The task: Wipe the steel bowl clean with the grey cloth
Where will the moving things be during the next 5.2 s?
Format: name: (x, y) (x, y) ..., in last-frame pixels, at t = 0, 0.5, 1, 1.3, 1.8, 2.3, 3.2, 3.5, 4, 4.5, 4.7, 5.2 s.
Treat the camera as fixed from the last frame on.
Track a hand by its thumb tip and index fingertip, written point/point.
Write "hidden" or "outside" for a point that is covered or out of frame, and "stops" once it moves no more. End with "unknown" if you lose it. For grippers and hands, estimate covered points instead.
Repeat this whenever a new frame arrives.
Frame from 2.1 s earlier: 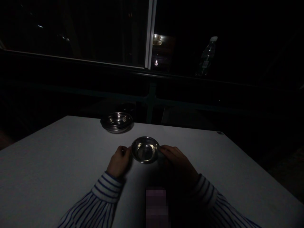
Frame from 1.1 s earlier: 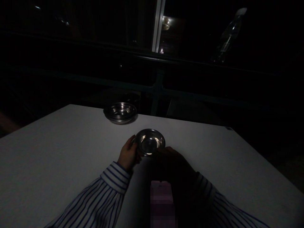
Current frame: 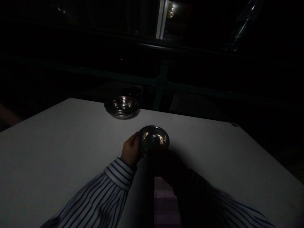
small steel bowl: (154, 139) (153, 140) (154, 141) (154, 142) stops
right hand: (152, 157)/(148, 151) (153, 158)/(148, 154) (151, 159)/(149, 159) (155, 160)/(152, 157) (157, 162)/(152, 158) (157, 164)/(152, 159) (157, 165)/(152, 161) (156, 166)/(151, 161) (152, 165)/(147, 160) (148, 160)/(146, 156) (153, 163)/(148, 158) (155, 164)/(150, 160)

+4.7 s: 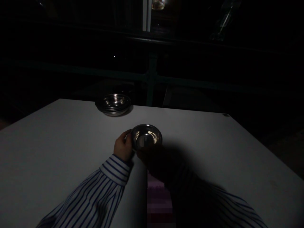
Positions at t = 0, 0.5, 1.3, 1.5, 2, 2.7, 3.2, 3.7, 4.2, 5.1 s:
grey cloth: hidden hidden hidden hidden hidden hidden (154, 158) (157, 157) (161, 156) (167, 154)
right hand: (144, 156)/(140, 152) (147, 157)/(142, 153) (142, 157)/(140, 156) (152, 156)/(148, 153) (154, 157)/(151, 154) (149, 160)/(145, 156) (154, 160)/(149, 155) (158, 160)/(154, 153) (160, 160)/(156, 152) (163, 157)/(160, 148)

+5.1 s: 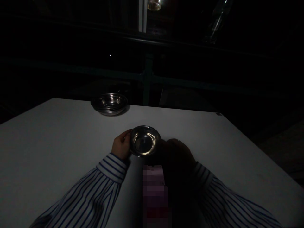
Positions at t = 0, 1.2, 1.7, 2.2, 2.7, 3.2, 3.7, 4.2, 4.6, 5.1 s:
grey cloth: (162, 152) hidden hidden hidden (161, 150) (163, 151) (164, 149) (163, 143) (159, 135) (155, 129)
right hand: (159, 155)/(155, 147) (159, 155)/(156, 146) (158, 157)/(156, 148) (159, 156)/(156, 146) (159, 154)/(156, 143) (160, 154)/(156, 143) (162, 149)/(156, 142) (162, 143)/(154, 137) (155, 135)/(152, 134) (151, 132)/(148, 131)

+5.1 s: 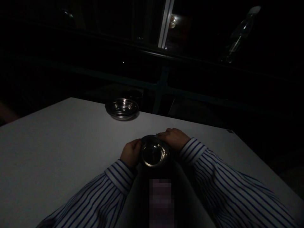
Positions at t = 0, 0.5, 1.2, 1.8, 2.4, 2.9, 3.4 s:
grey cloth: (165, 139) (162, 139) (162, 138) (151, 141) (173, 156) (173, 159) (160, 137)
right hand: (161, 142)/(158, 141) (157, 141)/(152, 139) (158, 142)/(154, 140) (147, 142)/(145, 141) (173, 155)/(164, 149) (173, 166)/(166, 159) (151, 139)/(151, 140)

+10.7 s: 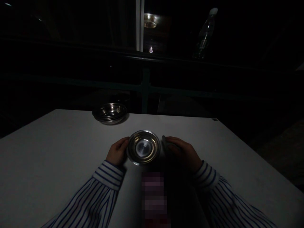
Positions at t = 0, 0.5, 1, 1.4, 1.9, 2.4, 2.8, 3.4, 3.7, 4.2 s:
grey cloth: (167, 149) (146, 159) (145, 162) (168, 147) (171, 148) (166, 140) (169, 130) (171, 125) stops
left hand: (130, 140)/(131, 138) (131, 140)/(133, 140) (129, 140)/(132, 141) (126, 137)/(130, 140) (122, 137)/(122, 137) (163, 131)/(163, 131) (166, 118)/(165, 118) (168, 117)/(169, 114) (169, 116)/(169, 115) (163, 116)/(160, 108)
right hand: (169, 146)/(164, 141) (142, 162)/(139, 162) (142, 163)/(138, 162) (170, 140)/(166, 135) (169, 138)/(168, 133) (164, 141)/(163, 131) (174, 121)/(171, 117) (172, 118)/(172, 110) (173, 119)/(172, 109) (183, 114)/(179, 109)

